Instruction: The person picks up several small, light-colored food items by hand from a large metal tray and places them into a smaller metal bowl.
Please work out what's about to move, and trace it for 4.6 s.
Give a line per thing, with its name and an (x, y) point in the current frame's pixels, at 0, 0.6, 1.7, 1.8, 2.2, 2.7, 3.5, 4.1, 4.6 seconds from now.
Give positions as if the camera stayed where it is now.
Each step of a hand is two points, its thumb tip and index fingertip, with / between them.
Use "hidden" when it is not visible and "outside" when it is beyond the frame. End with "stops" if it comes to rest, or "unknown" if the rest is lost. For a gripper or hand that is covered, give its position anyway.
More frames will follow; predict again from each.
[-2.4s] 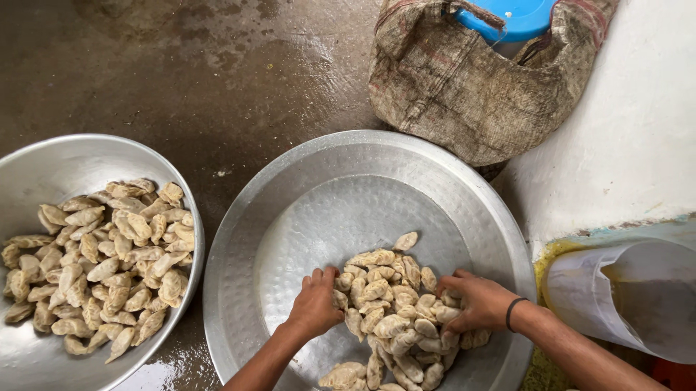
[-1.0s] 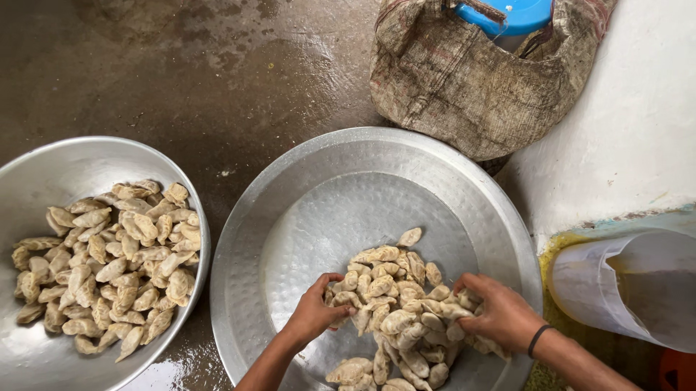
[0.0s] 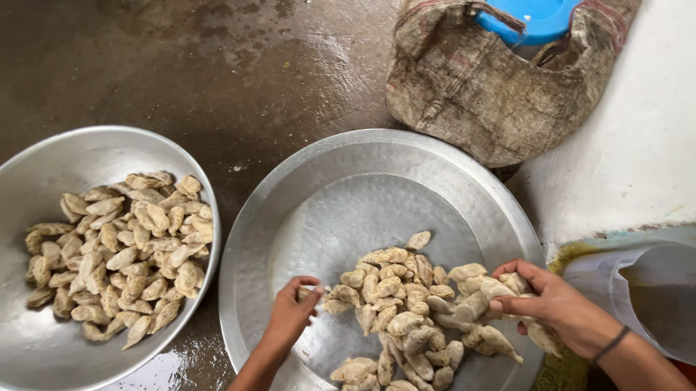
handful of pale dumplings: (495, 299) (204, 297) (60, 300) (56, 303) (68, 297) (82, 298) (65, 306) (78, 299) (68, 301)
left hand: (322, 291)/(318, 287) (187, 298)/(203, 266) (19, 317)/(37, 294) (20, 317)/(47, 292) (22, 317)/(54, 297) (72, 294)/(73, 279) (12, 293)/(50, 284) (32, 278)/(64, 282) (7, 282)/(41, 276)
right hand: (492, 300)/(495, 286) (214, 320)/(198, 265) (44, 285)/(45, 270) (30, 295)/(35, 279) (80, 269)/(74, 260) (83, 268)/(104, 265) (68, 284)/(62, 268) (101, 290)/(78, 282) (83, 292)/(73, 275)

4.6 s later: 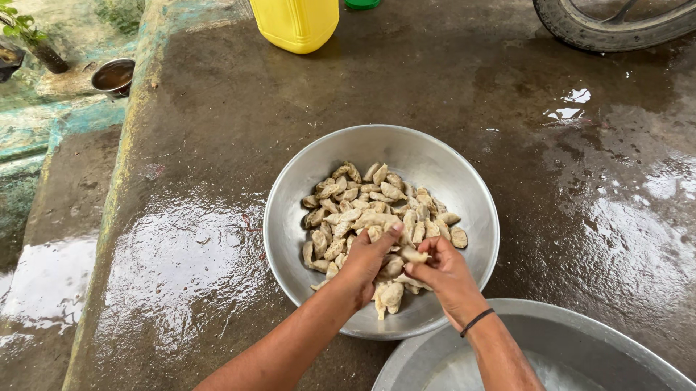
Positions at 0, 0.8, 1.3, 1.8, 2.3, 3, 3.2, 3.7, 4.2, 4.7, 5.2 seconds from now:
handful of pale dumplings: (397, 261) (392, 252) (405, 245) (407, 252) (376, 272) hidden hidden hidden hidden hidden hidden
left hand: (396, 225)/(392, 230) (397, 235)/(398, 230) (408, 250)/(414, 240) (417, 267)/(417, 255) (386, 253)/(396, 250) (381, 263)/(372, 232) outside/(507, 361) outside outside outside outside
right hand: (410, 266)/(415, 251) (431, 242)/(436, 231) (423, 244)/(420, 234) (416, 252)/(415, 233) (457, 238)/(455, 227) outside outside outside outside outside outside

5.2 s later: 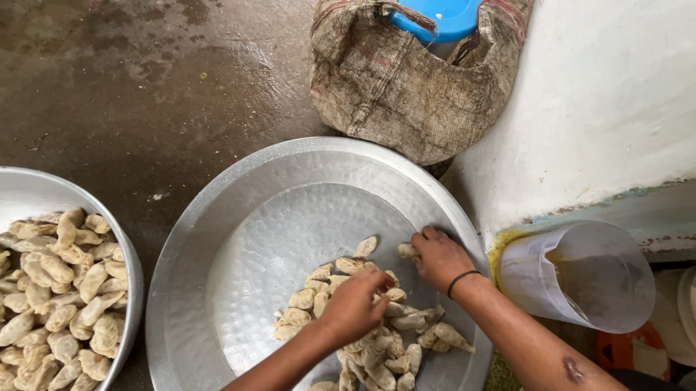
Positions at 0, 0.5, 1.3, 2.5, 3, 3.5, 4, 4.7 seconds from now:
small handful of pale dumplings: (400, 315) (408, 318) (402, 294) outside outside outside outside outside
left hand: (391, 301)/(393, 289) (387, 316)/(400, 297) (389, 304)/(389, 287) outside outside outside outside outside
right hand: (416, 259)/(415, 245) (446, 290)/(445, 271) (429, 344)/(427, 313) outside outside outside outside outside

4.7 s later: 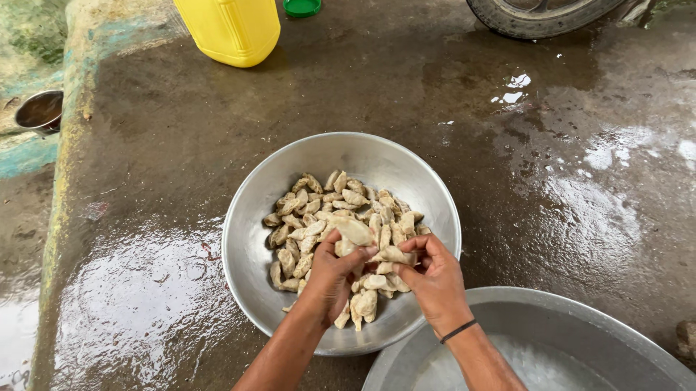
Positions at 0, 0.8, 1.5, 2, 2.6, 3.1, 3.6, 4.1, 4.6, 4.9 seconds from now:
small handful of pale dumplings: (368, 241) (387, 258) (390, 262) (336, 261) (379, 277) (361, 269) hidden hidden hidden hidden
left hand: (370, 250)/(362, 229) (395, 271)/(385, 247) (377, 265)/(388, 253) (325, 243)/(335, 240) (371, 268)/(381, 265) (358, 267)/(357, 250) (376, 275)/(382, 258) outside outside outside
right hand: (395, 269)/(402, 252) (394, 259)/(397, 240) (417, 253)/(399, 245) (421, 250)/(424, 237) (397, 267)/(387, 269) (443, 263)/(453, 245) outside outside outside outside

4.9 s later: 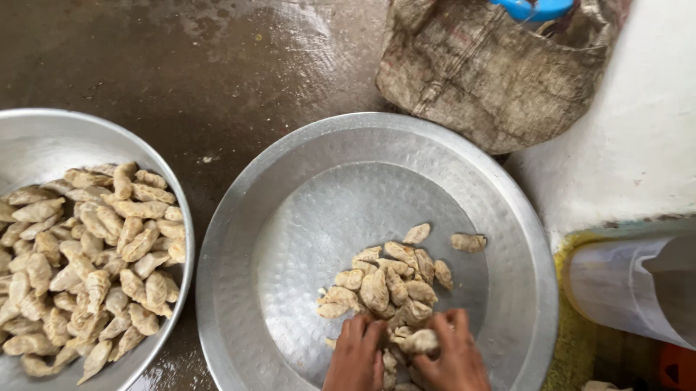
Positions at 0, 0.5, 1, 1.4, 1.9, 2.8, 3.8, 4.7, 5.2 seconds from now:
handful of pale dumplings: (408, 348) (406, 342) (418, 330) (401, 324) (356, 373) outside outside outside outside
left hand: (379, 355)/(384, 321) (401, 375)/(397, 339) (408, 382)/(404, 345) (331, 351)/(323, 312) (337, 385)/(339, 342) outside outside outside outside
right hand: (418, 353)/(427, 317) (415, 346)/(412, 310) (433, 330)/(423, 308) (417, 335)/(412, 312) outside/(363, 353) outside/(0, 267) outside outside outside

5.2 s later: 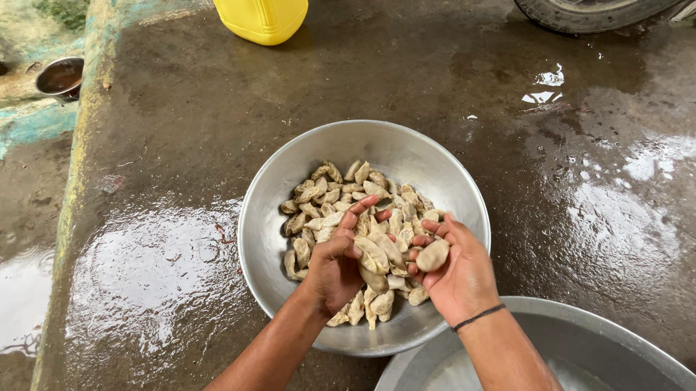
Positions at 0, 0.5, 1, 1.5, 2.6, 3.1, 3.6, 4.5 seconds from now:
handful of pale dumplings: (386, 256) (388, 258) (397, 236) hidden hidden hidden hidden hidden
left hand: (355, 252)/(377, 199) (402, 241)/(392, 190) (365, 204)/(341, 164) (337, 216)/(328, 186) outside outside outside outside
right hand: (436, 227)/(422, 223) (391, 260)/(399, 241) (436, 217)/(433, 207) outside/(611, 383) outside outside outside outside

